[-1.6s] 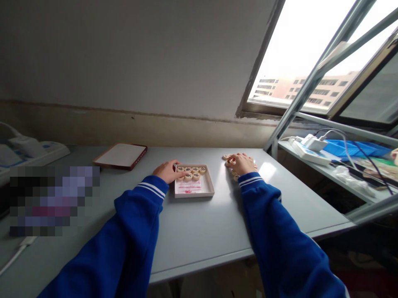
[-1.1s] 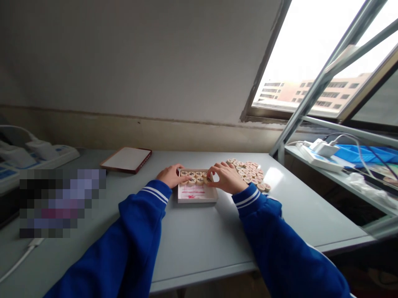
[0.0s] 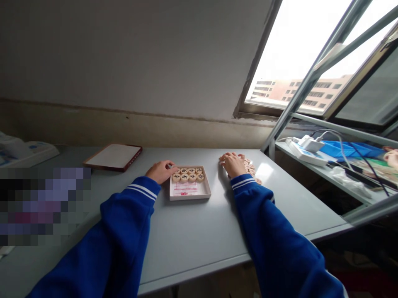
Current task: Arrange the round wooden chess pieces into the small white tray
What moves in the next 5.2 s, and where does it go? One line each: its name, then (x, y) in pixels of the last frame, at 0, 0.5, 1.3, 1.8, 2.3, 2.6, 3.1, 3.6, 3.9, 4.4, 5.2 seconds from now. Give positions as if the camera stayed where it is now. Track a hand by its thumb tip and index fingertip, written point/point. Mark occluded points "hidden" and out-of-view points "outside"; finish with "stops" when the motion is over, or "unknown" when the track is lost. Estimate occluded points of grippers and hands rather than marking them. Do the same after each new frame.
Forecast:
round wooden chess piece: hidden (217, 163) (205, 168) (183, 181) (176, 186) stops
round wooden chess piece: hidden hidden hidden hidden hidden (225, 163) (192, 180) (184, 185) stops
round wooden chess piece: hidden hidden hidden hidden hidden hidden hidden hidden (226, 163) (213, 165) (193, 184)
left hand: (177, 168)/(174, 169) (179, 167)/(175, 169) (181, 170)/(176, 169) (180, 170)/(177, 168) (182, 181)/(176, 167) (182, 181)/(177, 168) (181, 173)/(177, 169) (183, 177)/(170, 159) (185, 179)/(172, 160) (184, 177)/(172, 161) (171, 162)/(168, 166)
right hand: (223, 163)/(221, 163) (220, 162)/(219, 162) (207, 170)/(204, 163) (187, 182)/(185, 177) (212, 163)/(211, 162) (225, 163)/(228, 162) (196, 182)/(195, 175) (198, 174)/(200, 173) (225, 162)/(225, 159) (215, 166)/(214, 162) (192, 190)/(197, 180)

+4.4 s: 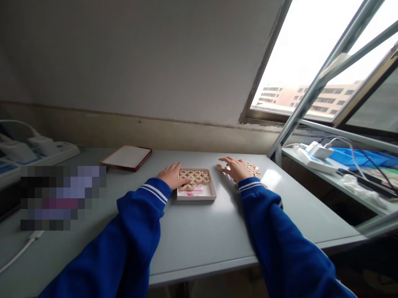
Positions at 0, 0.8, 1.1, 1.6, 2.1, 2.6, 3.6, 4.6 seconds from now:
small white tray: (196, 186) (196, 186) (196, 186) (196, 186) (196, 186) (196, 186) (196, 175) (196, 174)
round wooden chess piece: (220, 167) (200, 185) stops
round wooden chess piece: hidden hidden hidden (237, 180) (211, 185) (209, 186) (206, 174) (206, 174)
round wooden chess piece: hidden hidden hidden hidden hidden hidden (238, 175) (212, 165)
left hand: (191, 177)/(180, 162) (180, 162)/(176, 167) (187, 170)/(174, 183) (190, 185)/(172, 190) (190, 182)/(172, 189) (190, 182)/(174, 188) (182, 166)/(178, 176) (185, 169)/(180, 176)
right hand: (221, 168)/(220, 164) (199, 190)/(203, 181) (224, 176)/(226, 173) (237, 183)/(234, 177) (214, 188)/(210, 182) (207, 189)/(211, 186) (237, 178)/(238, 177) (209, 168)/(205, 165)

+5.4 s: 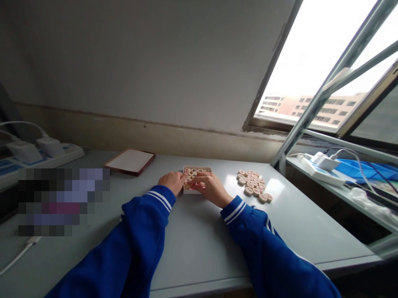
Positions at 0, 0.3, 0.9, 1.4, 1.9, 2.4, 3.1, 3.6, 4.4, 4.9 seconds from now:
round wooden chess piece: hidden hidden (247, 189) (213, 180) (200, 186) (195, 188) stops
round wooden chess piece: hidden hidden hidden hidden hidden hidden (232, 182) (208, 185) (203, 188) (203, 188)
left hand: (189, 172)/(182, 184) (192, 176)/(182, 186) (192, 184)/(181, 187) (193, 182)/(181, 187) (190, 180)/(181, 186) stops
right hand: (189, 187)/(188, 186) (191, 186)/(190, 188) (253, 198)/(248, 192) (211, 183)/(210, 179) (202, 188)/(199, 186) (235, 170)/(233, 170) (231, 184)/(232, 181) (207, 186)/(207, 183) (239, 178)/(238, 176) (240, 179)/(238, 177)

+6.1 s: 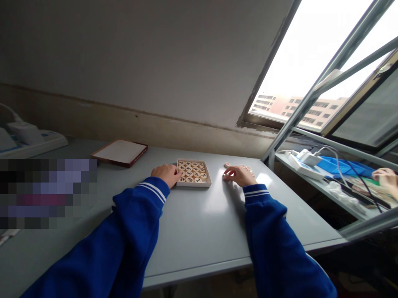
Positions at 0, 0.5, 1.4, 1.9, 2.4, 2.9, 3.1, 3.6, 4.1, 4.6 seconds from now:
round wooden chess piece: (226, 176) (223, 178) (204, 179) (205, 177) (215, 186) stops
round wooden chess piece: (226, 166) (226, 166) (226, 166) (226, 166) (227, 165) (198, 163) (190, 167) stops
round wooden chess piece: hidden hidden hidden hidden hidden hidden hidden (237, 167) (238, 168) (198, 167)
left hand: (182, 170)/(175, 177) (182, 170)/(175, 177) (181, 168)/(175, 176) (180, 160)/(178, 158) (180, 162)/(179, 159) (186, 162)/(186, 165) stops
right hand: (225, 176)/(225, 175) (223, 181)/(221, 176) (204, 179)/(203, 177) (205, 177)/(206, 179) (224, 164)/(224, 159) (199, 164)/(200, 160) (199, 166)/(199, 158) (237, 169)/(235, 166) (237, 170)/(236, 169) (198, 168)/(195, 166)

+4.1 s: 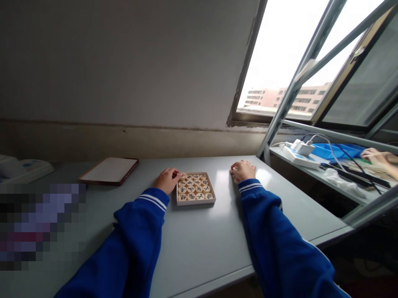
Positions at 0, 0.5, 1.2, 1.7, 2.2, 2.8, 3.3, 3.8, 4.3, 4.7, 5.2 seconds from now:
round wooden chess piece: (233, 170) (191, 176) stops
round wooden chess piece: hidden hidden hidden (238, 179) (232, 178) (197, 176) stops
round wooden chess piece: hidden hidden hidden hidden hidden (234, 173) (234, 173) (232, 174) (203, 175) stops
left hand: (181, 174)/(179, 175) (178, 173)/(179, 176) (176, 174)/(178, 168) (176, 175)/(177, 167) (177, 175)/(180, 172) (177, 175)/(181, 174) (176, 176)/(173, 169) (175, 176)/(172, 172) (173, 173)/(173, 177) (181, 175)/(176, 183) (180, 174)/(177, 181)
right hand: (232, 172)/(232, 170) (191, 177)/(188, 175) (195, 177)/(196, 177) (242, 183)/(238, 179) (234, 181)/(232, 177) (195, 178)/(197, 174) (238, 174)/(237, 170) (232, 174)/(232, 174) (202, 177)/(202, 172) stops

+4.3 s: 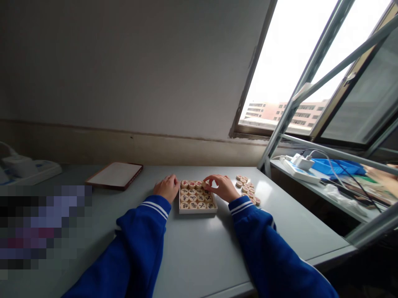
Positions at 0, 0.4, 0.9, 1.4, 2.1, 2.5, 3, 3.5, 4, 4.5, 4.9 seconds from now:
round wooden chess piece: hidden hidden hidden hidden (223, 178) (191, 185) (185, 190) stops
round wooden chess piece: hidden hidden hidden hidden hidden hidden hidden (227, 183) (200, 187) (193, 191) (194, 191)
round wooden chess piece: hidden hidden hidden hidden hidden hidden (239, 180) (222, 180) stops
left hand: (177, 181)/(176, 184) (184, 183)/(178, 190) (183, 182)/(179, 188) (182, 183)/(179, 188) (181, 183)/(177, 192) (184, 185)/(178, 195) (184, 185)/(179, 192) (181, 186)/(180, 190) stops
right hand: (204, 186)/(204, 181) (205, 186)/(203, 181) (205, 187)/(204, 180) (199, 187)/(200, 178) (221, 180)/(221, 178) (195, 185)/(191, 179) (240, 182)/(238, 179) (228, 184)/(225, 180) (194, 190)/(192, 182) (193, 192)/(194, 187) (192, 193)/(196, 189)

